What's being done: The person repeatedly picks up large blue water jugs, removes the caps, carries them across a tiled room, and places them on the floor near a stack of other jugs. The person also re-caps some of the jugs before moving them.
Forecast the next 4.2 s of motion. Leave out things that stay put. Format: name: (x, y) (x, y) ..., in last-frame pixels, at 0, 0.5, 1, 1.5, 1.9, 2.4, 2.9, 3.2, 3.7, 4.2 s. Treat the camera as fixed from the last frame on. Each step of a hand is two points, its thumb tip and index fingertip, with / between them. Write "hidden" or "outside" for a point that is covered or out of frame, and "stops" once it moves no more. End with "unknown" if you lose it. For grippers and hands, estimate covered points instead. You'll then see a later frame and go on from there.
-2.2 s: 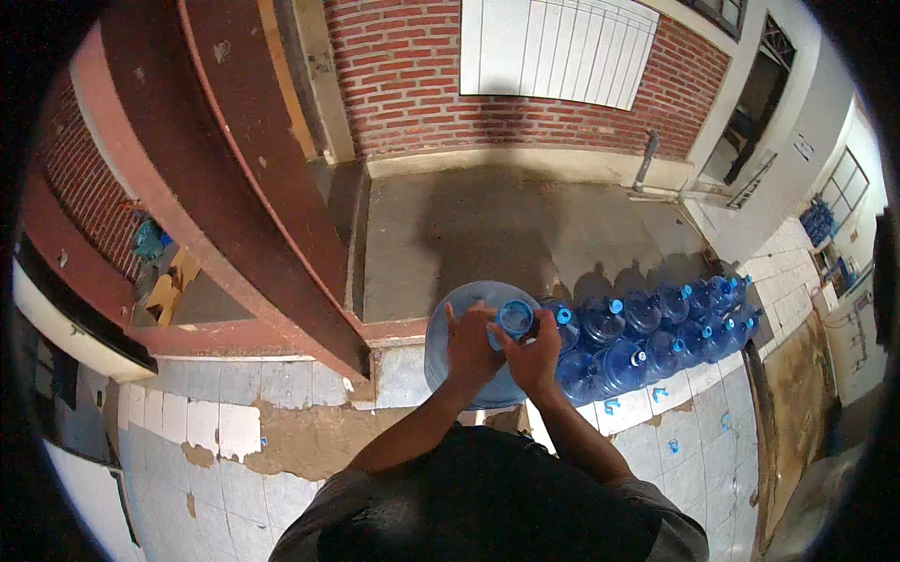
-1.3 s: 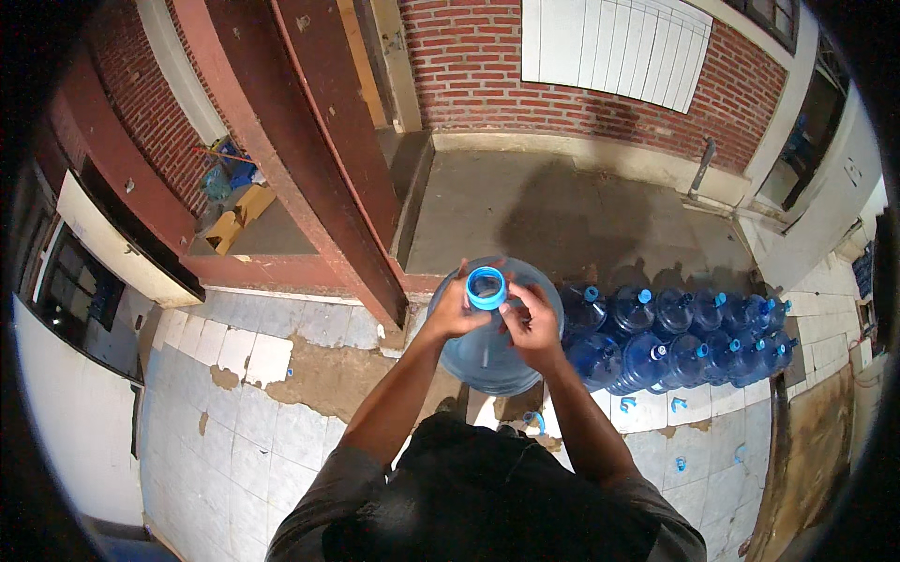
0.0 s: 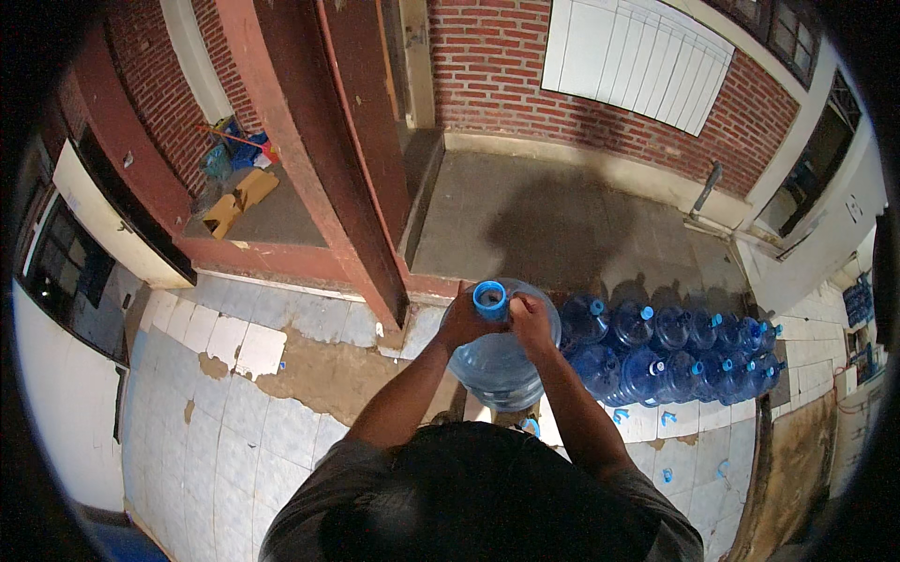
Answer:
light blue translucent water jug with label: (501, 347) (491, 343) (504, 341) (486, 332) (489, 346) (477, 361) (451, 349) (395, 360) (495, 373) (618, 490)
blue plastic jug cap: (489, 298) (511, 296) (531, 289) (549, 282) (565, 287) (516, 299) (621, 331) (685, 351) hidden hidden
left hand: (509, 331)/(498, 294) (520, 324)/(512, 294) (532, 339)/(529, 311) (503, 345)/(507, 299) (490, 348)/(508, 291) (493, 346)/(486, 317) (491, 369)/(496, 339) (443, 370)/(439, 345) (518, 386)/(523, 352) (610, 502)/(644, 470)
right hand: (514, 303)/(513, 315) (523, 314)/(530, 321) (510, 296)/(508, 302) (552, 299)/(542, 308) (527, 301)/(524, 301) (494, 307)/(488, 313) (554, 329)/(537, 338) (669, 332)/(654, 340) (572, 403)/(594, 392) (625, 508)/(642, 511)

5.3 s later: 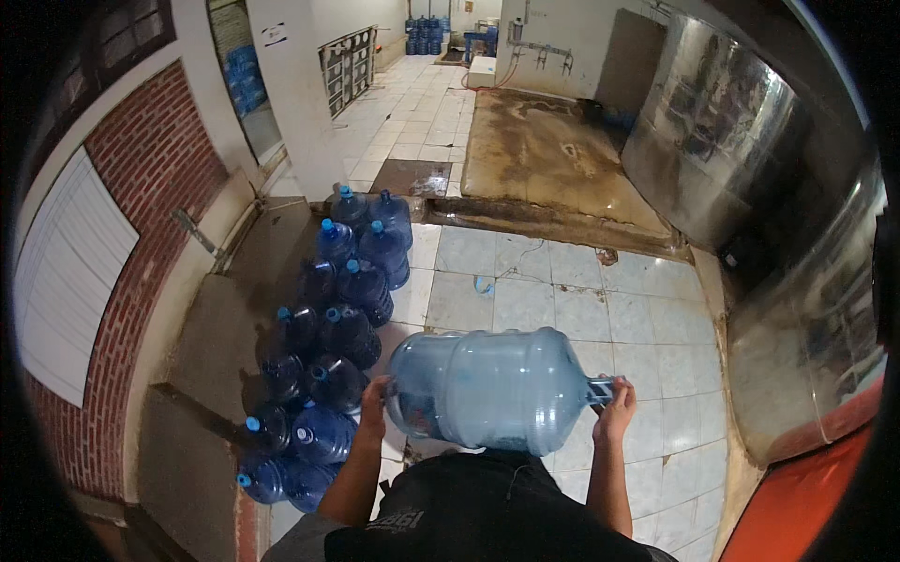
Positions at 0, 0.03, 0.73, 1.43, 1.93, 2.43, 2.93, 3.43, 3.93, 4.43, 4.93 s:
light blue translucent water jug with label: (489, 389) (494, 377) (474, 180) (469, 115) (449, 85) (447, 71) (446, 57) (428, 48) (433, 41) (427, 35) (426, 30)
left hand: (385, 380)/(395, 378) (390, 368)/(399, 367) (403, 200)/(404, 203) (421, 113)/(423, 116) (411, 87)/(409, 91) (416, 75)/(414, 80) (421, 61)/(418, 65) (406, 54)/(403, 57) (415, 41)/(413, 43) (412, 37)/(409, 40) (411, 31)/(409, 33)
right hand: (623, 377)/(618, 374) (624, 372)/(619, 369) (559, 154)/(555, 157) (539, 113)/(537, 116) (498, 78)/(497, 82) (487, 62)/(488, 65) (480, 50)/(481, 53) (454, 39)/(455, 42) (462, 39)/(462, 41) (450, 30)/(450, 32) (449, 27)/(449, 29)

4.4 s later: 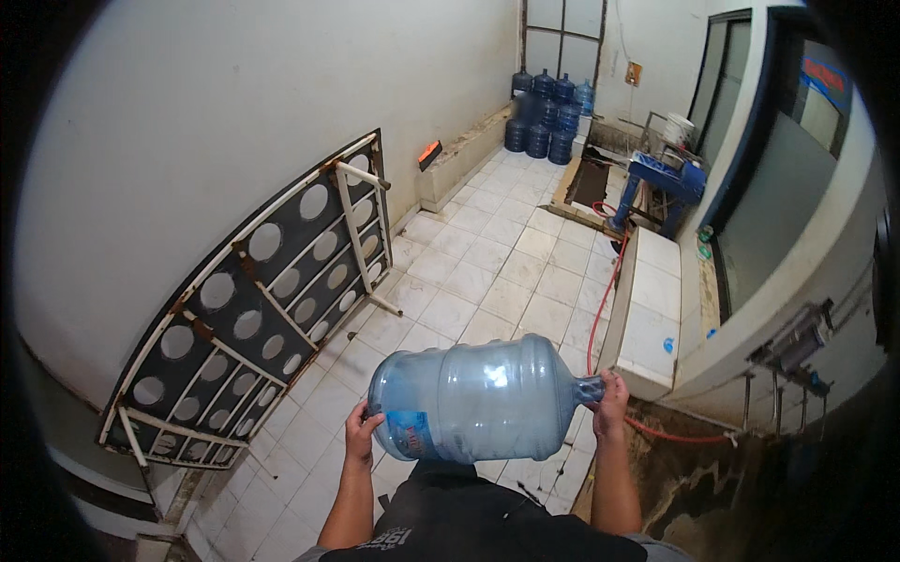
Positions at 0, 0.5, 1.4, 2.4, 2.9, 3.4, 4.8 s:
light blue translucent water jug with label: (474, 402) (508, 265) (498, 159) (524, 113) (521, 103) (518, 111) (506, 139)
left hand: (382, 417)/(377, 398) (442, 241)/(439, 236) (457, 146)/(453, 149) (496, 102)/(493, 104) (495, 94)/(493, 98) (497, 109)/(494, 115) (511, 117)/(510, 120)
right hand: (608, 371)/(602, 376) (611, 260)/(608, 264) (557, 138)/(556, 141) (564, 99)/(563, 101) (551, 88)/(553, 89) (531, 87)/(533, 90) (510, 131)/(511, 132)

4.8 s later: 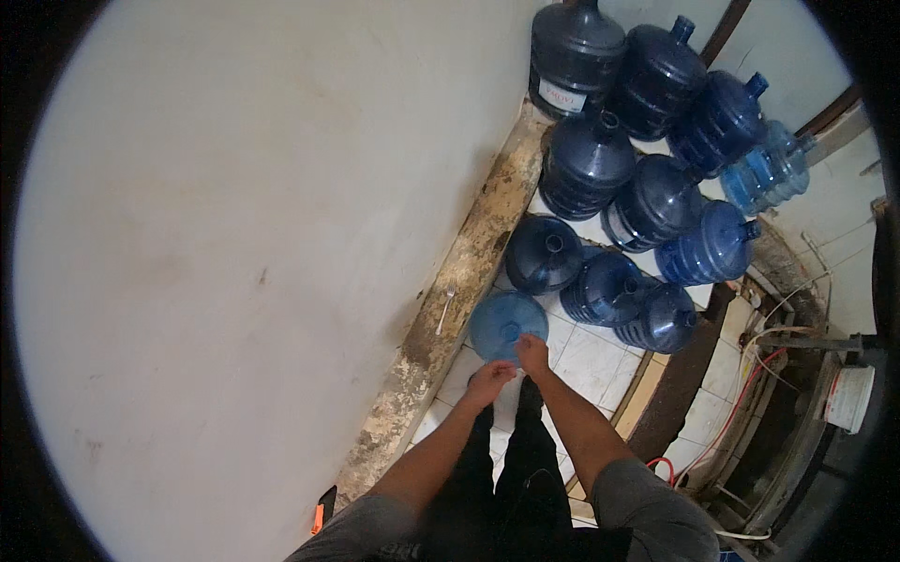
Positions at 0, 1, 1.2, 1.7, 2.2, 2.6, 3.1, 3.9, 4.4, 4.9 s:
left hand: (515, 372)/(514, 366) (503, 559)/(511, 560) outside/(546, 559) outside outside outside outside outside outside outside
right hand: (515, 346)/(520, 336) (559, 373)/(563, 374) (500, 416)/(507, 412) (428, 544)/(429, 541) outside outside outside outside outside outside

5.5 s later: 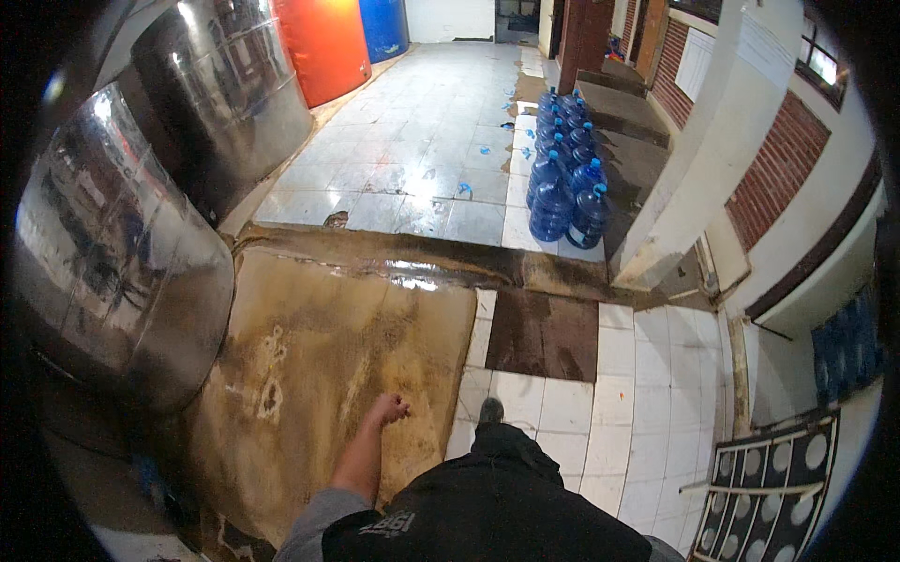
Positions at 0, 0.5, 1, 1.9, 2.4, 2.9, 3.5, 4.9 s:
left hand: (402, 409)/(398, 418) (384, 404)/(380, 414) (400, 201)/(394, 210) (398, 179)/(392, 187) (428, 91)/(430, 93) (426, 98)/(425, 100) (467, 75)/(466, 76) (529, 72)/(529, 76)
right hand: (554, 499)/(555, 506) (528, 261)/(530, 263) (530, 281)/(530, 287) (491, 108)/(492, 110) (497, 146)/(494, 148) (499, 86)/(500, 88) (502, 100)/(500, 105) (542, 94)/(548, 99)

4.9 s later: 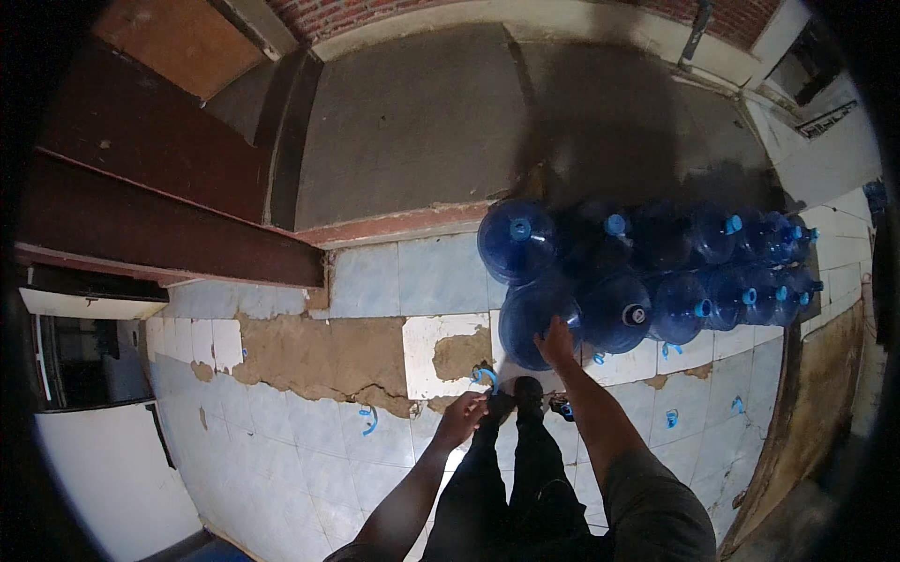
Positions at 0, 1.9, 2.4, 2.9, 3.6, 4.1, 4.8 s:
darker blue ribbed water jug: (539, 323) (802, 485) (839, 441) (868, 380) hidden hidden hidden
left hand: (485, 404)/(484, 397) (824, 430)/(827, 410) (856, 398)/(857, 382) unknown

